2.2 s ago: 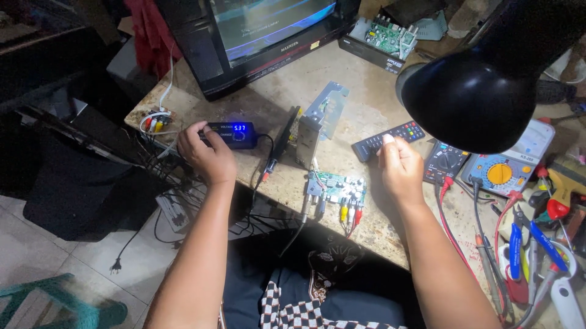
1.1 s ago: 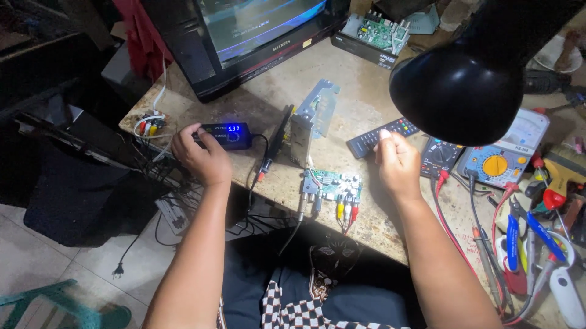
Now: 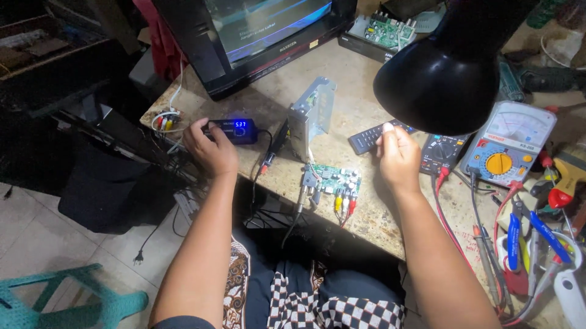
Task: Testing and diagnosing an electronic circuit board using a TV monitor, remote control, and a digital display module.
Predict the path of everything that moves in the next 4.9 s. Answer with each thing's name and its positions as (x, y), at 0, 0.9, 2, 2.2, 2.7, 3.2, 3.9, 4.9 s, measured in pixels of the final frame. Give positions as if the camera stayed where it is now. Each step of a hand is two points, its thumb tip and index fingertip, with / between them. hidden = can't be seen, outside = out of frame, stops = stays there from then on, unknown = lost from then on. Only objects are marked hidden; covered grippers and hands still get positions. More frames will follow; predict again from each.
right hand: (388, 126)/(376, 146) (385, 126)/(373, 146) (376, 129)/(366, 147) stops

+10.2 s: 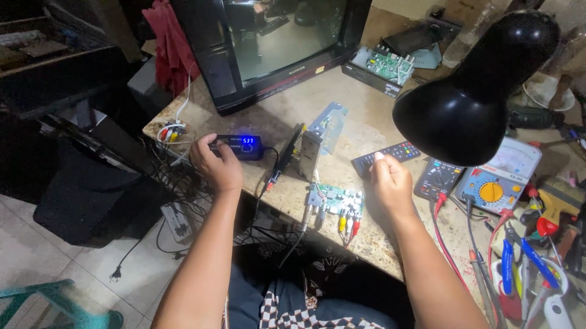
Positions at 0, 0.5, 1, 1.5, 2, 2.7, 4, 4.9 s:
metal tweezers: hidden (417, 208) (417, 208) (417, 208) (417, 208) (417, 208) (408, 194) (432, 210)
right hand: (379, 155)/(370, 172) (379, 155)/(369, 171) (379, 155)/(369, 171) (384, 154)/(376, 162) (560, 211)/(567, 205) (517, 283)/(517, 274) (414, 201)/(415, 192) (434, 233)/(434, 214)

